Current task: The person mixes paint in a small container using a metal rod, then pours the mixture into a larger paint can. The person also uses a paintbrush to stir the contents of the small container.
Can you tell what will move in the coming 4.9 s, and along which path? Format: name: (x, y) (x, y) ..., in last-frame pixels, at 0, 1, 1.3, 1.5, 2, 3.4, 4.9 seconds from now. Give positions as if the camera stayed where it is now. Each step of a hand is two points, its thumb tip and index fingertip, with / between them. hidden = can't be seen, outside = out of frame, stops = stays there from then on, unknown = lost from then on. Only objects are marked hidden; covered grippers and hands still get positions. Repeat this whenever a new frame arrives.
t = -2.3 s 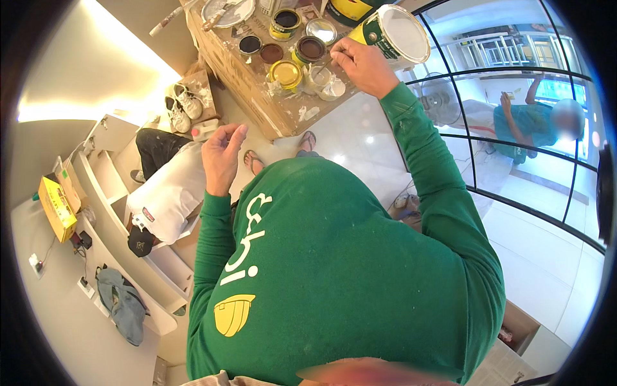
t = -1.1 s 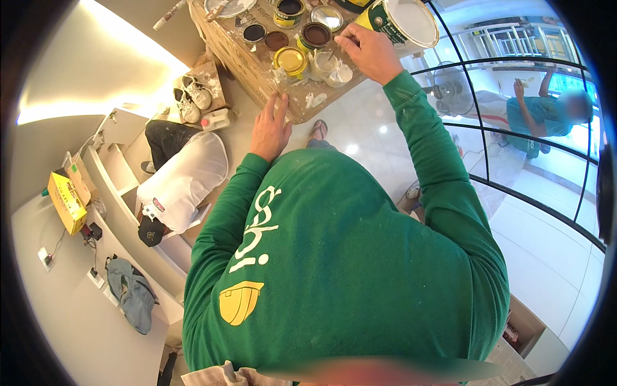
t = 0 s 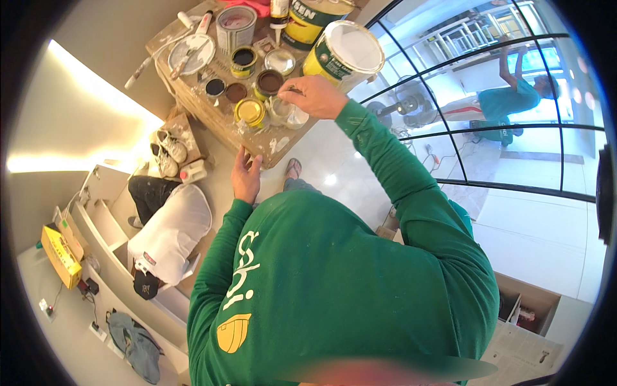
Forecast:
thin metal stirring rod: (292, 91) (290, 102) (287, 97) (285, 97) (290, 93) (290, 97) (291, 103)
left hand: (257, 156)/(244, 146) (247, 150)/(244, 147) (239, 146)/(236, 142) (238, 147)/(234, 141) (238, 149)/(232, 141) (301, 135)/(284, 137) (295, 130)/(282, 134)

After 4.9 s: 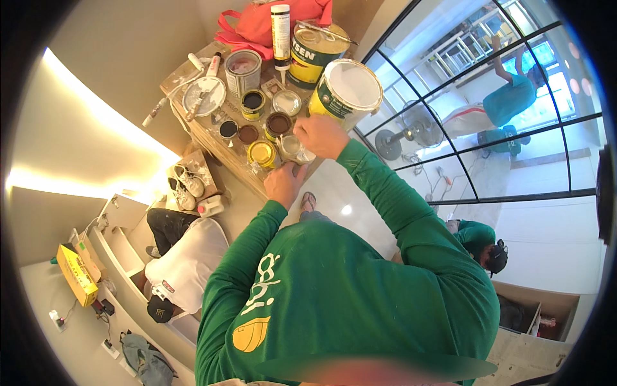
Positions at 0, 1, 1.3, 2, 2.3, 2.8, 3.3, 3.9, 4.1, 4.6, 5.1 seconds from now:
left hand: (306, 167)/(294, 171) (257, 246)/(260, 251) (258, 249)/(258, 251) (252, 247)/(252, 249) (254, 248)/(250, 255) (254, 252)/(250, 253) (251, 246)/(247, 253) stops

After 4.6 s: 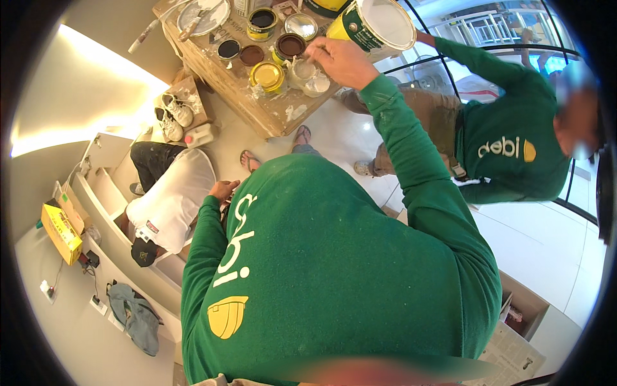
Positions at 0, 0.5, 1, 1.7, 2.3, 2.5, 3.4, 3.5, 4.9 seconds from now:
left hand: (238, 180)/(235, 187) (239, 181)/(235, 185) (240, 181)/(236, 184) (240, 181)/(235, 185) (240, 181)/(236, 185) (241, 182)/(237, 185) (238, 181)/(236, 185) (238, 181)/(237, 184) (320, 103)/(298, 102)

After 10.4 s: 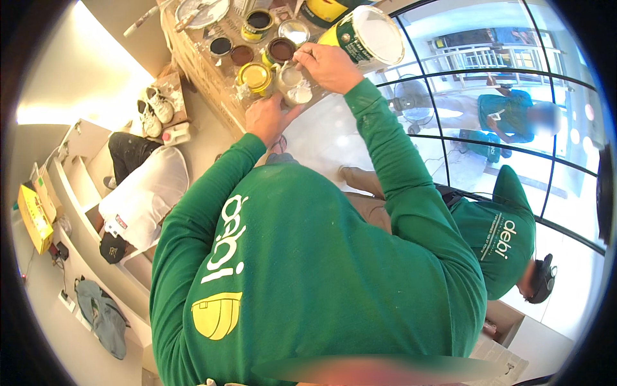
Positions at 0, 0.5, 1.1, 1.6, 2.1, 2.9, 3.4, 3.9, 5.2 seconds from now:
thin metal stirring rod: (298, 66) (293, 76) (295, 79) (300, 67) (292, 67) (294, 79) (302, 75) (296, 66) (299, 77)
right hand: (298, 58)/(301, 63) (295, 65)/(296, 71) (293, 70)/(297, 74) (300, 58)/(308, 62) (295, 60)/(297, 65) (292, 73)/(297, 77) (301, 64)/(308, 67) (298, 59)/(299, 63) (297, 69)/(301, 71)

